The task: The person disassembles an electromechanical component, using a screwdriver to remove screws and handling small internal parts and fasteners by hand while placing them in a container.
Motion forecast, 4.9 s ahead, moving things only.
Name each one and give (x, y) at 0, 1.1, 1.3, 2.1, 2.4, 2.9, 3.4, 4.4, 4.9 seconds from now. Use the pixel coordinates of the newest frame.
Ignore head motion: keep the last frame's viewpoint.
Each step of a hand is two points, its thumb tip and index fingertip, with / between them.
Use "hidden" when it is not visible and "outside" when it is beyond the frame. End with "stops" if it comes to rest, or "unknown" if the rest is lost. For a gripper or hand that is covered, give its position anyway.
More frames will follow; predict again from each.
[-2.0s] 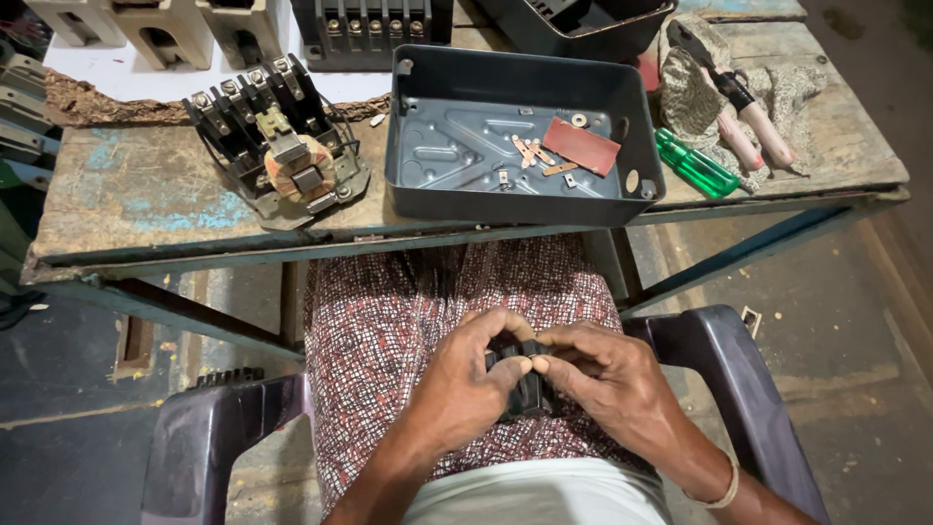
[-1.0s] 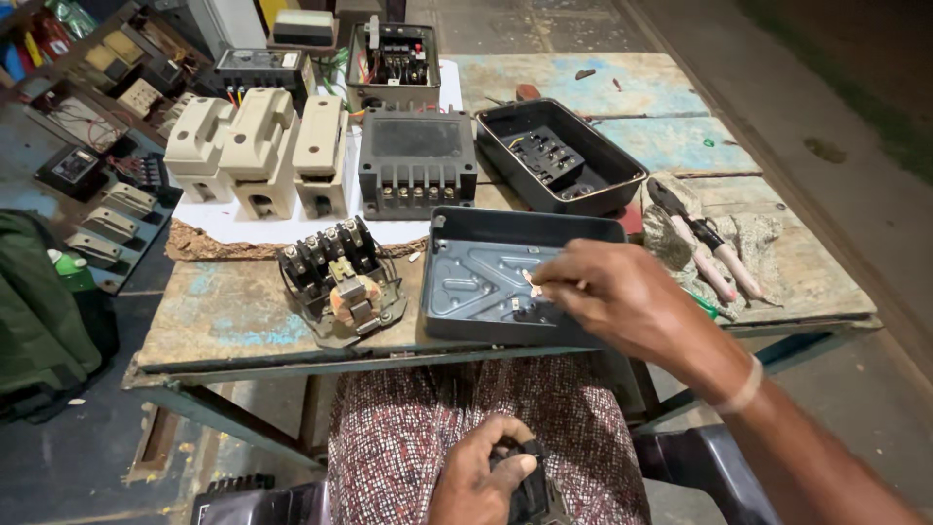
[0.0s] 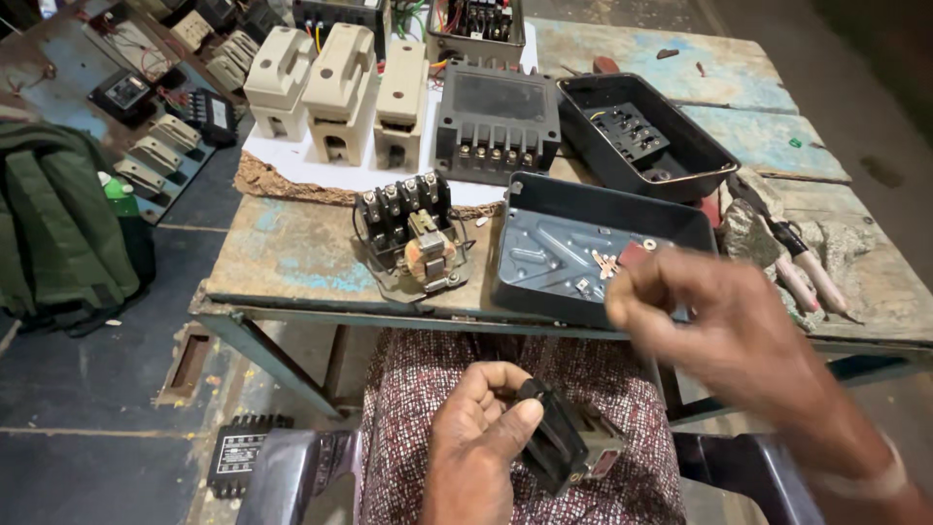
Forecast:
left hand: (537, 408)/(529, 386) (559, 422)/(543, 397) (561, 425)/(545, 399) (563, 428)/(548, 394) (561, 426)/(547, 399) (562, 431)/(552, 404) (564, 434)/(554, 409) stops
right hand: (612, 310)/(614, 308) (580, 419)/(573, 400) (582, 423)/(578, 401) (577, 423)/(579, 397) (572, 425)/(577, 400) (577, 426)/(582, 407) (574, 432)/(579, 414) (576, 432)/(580, 417) (582, 431)/(583, 419)

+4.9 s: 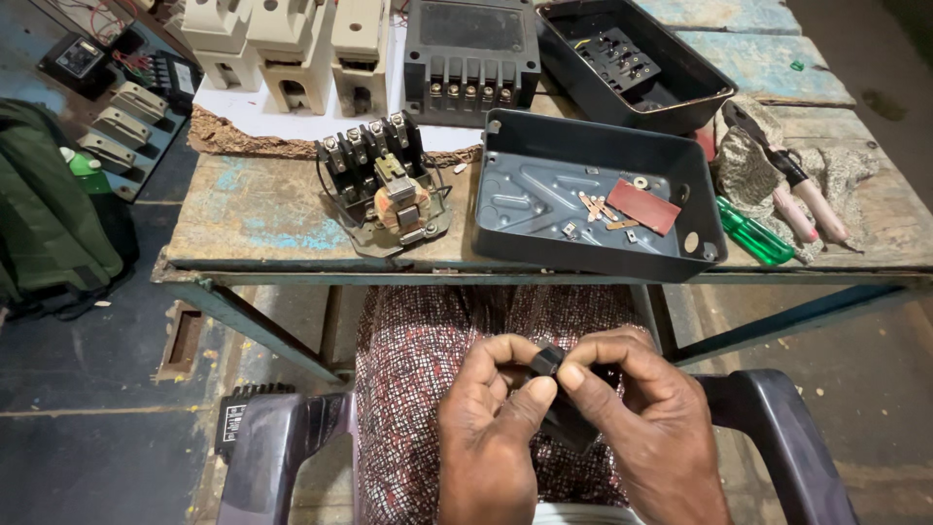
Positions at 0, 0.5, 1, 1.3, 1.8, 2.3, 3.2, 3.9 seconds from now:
black plastic contactor contact carrier: (560, 397) (563, 401) (571, 404) (571, 407) (571, 411) (570, 411) (571, 414) (597, 389)
left hand: (548, 383)/(542, 357) (552, 382)/(548, 353) (548, 378)/(546, 352) (537, 365)/(542, 344) (545, 371)/(548, 354) (551, 375)/(553, 354) (546, 369)/(552, 353) (571, 339)/(571, 319)
right hand: (567, 379)/(568, 367) (565, 379)/(566, 356) (594, 368)/(571, 355) (595, 366)/(572, 348) (570, 369)/(565, 356) (568, 375)/(563, 362) (574, 367)/(567, 354) (747, 255)/(736, 246)

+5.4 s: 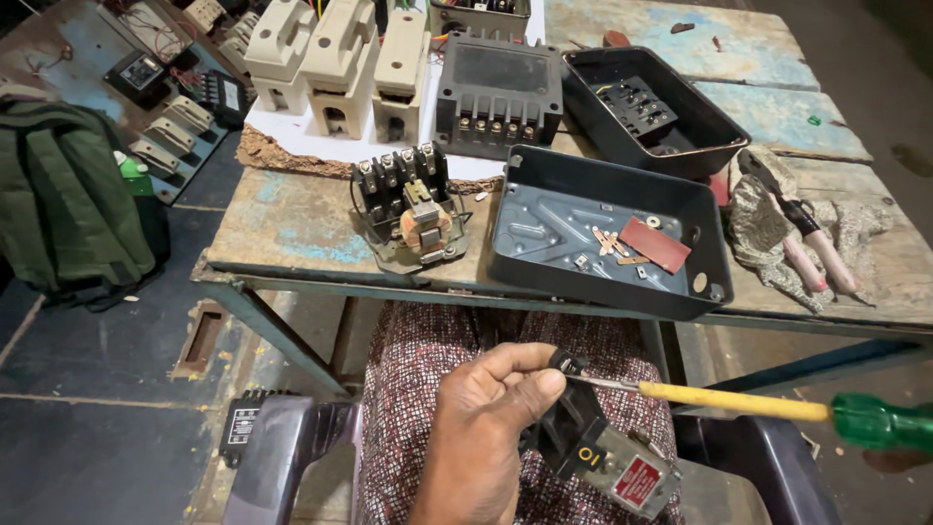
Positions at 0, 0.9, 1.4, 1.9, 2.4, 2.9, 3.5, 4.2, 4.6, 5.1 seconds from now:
black plastic contactor contact carrier: (589, 437) (606, 447) (607, 452) (607, 459) (610, 466) (610, 469) (609, 474) (605, 475) (603, 480) (598, 463)
screwdriver with green handle and yellow sleeve: (787, 408) (781, 476) (778, 477) (757, 488) (754, 497) (753, 500) (756, 510) (814, 490) (762, 380) (655, 391)
left hand: (555, 381)/(562, 360) (568, 388)/(574, 366) (570, 387)/(578, 369) (575, 390)/(585, 374) (579, 399)/(590, 385) (582, 403)/(594, 388) (584, 407)/(597, 391) (576, 400)/(591, 387) (584, 411)/(595, 390) (618, 457)/(617, 405)
right hand: (851, 450)/(852, 410) (780, 456)/(781, 448) (777, 470)/(785, 462) (770, 499)/(773, 487) (762, 522)/(759, 502) (753, 522)/(757, 499) outside/(779, 519) (864, 500)/(828, 465) (720, 419)/(698, 397) (647, 434)/(632, 406)

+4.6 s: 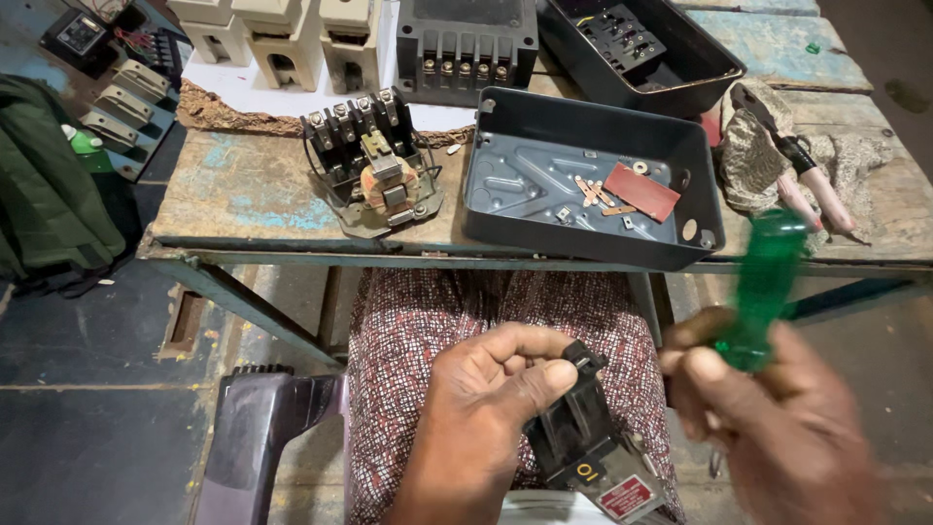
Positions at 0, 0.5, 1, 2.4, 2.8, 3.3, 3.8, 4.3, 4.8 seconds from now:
black plastic contactor contact carrier: (583, 440) (579, 423) (574, 410) (569, 454) (574, 462) (552, 441) (538, 415) (535, 346) (519, 329)
screwdriver with green handle and yellow sleeve: (749, 328) (638, 345) (657, 382) (645, 396) (641, 417) (737, 305) (841, 177) (762, 114) (752, 147)
left hand: (562, 371)/(574, 348) (596, 418)/(595, 363) (589, 423)/(574, 382) (595, 444)/(595, 425) (601, 459)/(598, 443) (568, 419)/(581, 386) (541, 372)/(560, 359) (539, 321)/(549, 299) (507, 303)/(517, 274)
right hand: (705, 371)/(683, 349) (631, 389)/(615, 361) (640, 427)/(620, 373) (624, 445)/(615, 391) (626, 452)/(626, 428) (762, 329)/(700, 311) (833, 190)/(861, 140) (747, 155)/(752, 115) (638, 142)/(631, 132)

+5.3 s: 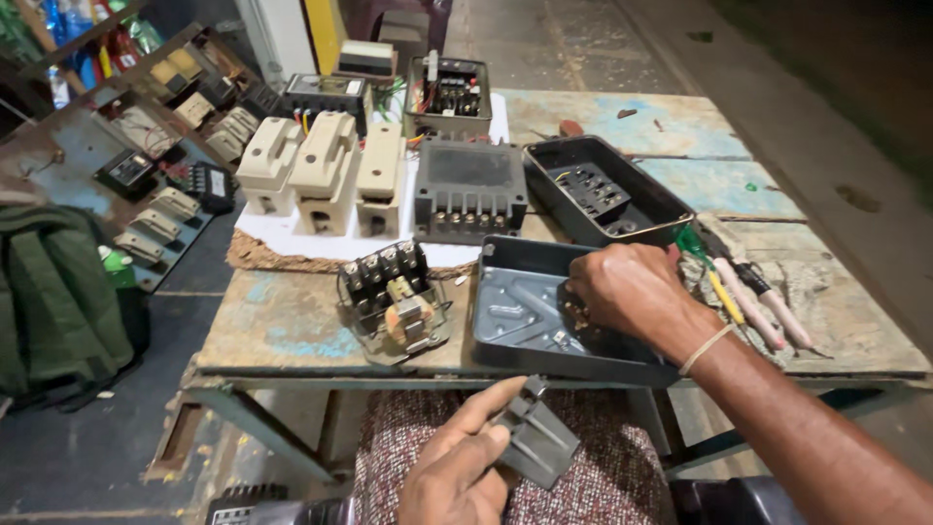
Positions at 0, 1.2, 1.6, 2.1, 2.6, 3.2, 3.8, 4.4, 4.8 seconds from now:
black plastic contactor contact carrier: (534, 435) (553, 441) (553, 445) (553, 447) (555, 453) (552, 452) (553, 456) stops
left hand: (491, 429)/(517, 386) (544, 476)/(523, 414) (548, 480)/(532, 418) (558, 490)/(535, 426) (572, 497)/(539, 430) (569, 496)/(541, 433) (571, 500)/(540, 434) (569, 505)/(538, 438) (562, 510)/(535, 445)
right hand: (586, 300)/(588, 290) (580, 441)/(568, 433) (576, 440)/(574, 419) (572, 447)/(575, 425) (581, 451)/(580, 429) (579, 454)/(574, 436) (573, 455)/(579, 432) (575, 460)/(573, 436) (572, 458)/(570, 446)

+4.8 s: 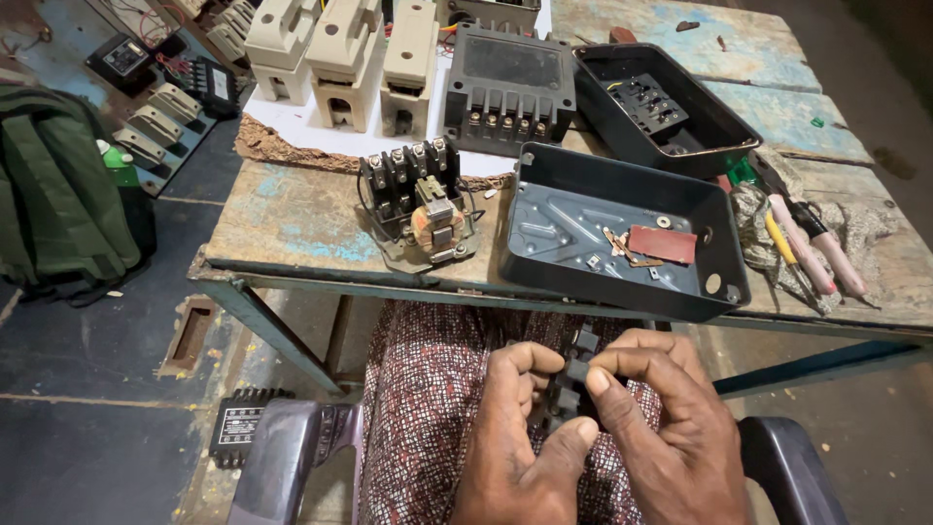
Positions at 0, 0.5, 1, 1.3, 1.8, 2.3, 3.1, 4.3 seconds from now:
black plastic contactor contact carrier: (571, 382) (562, 389) (562, 392) (568, 400) (577, 423) (591, 431) (596, 437) (586, 442)
left hand: (585, 431)/(560, 366) (566, 426)/(552, 365) (569, 433)/(556, 368) (573, 434)/(563, 376) (578, 442)/(574, 376) (584, 441)/(584, 389) (586, 426)/(584, 384) (574, 435)/(575, 381)
right hand: (598, 383)/(596, 371) (588, 389)/(596, 373) (589, 386)/(593, 382) (603, 391)/(616, 373) (605, 420)/(581, 368) (610, 422)/(594, 376) (621, 428)/(591, 386) (611, 437)/(606, 401)

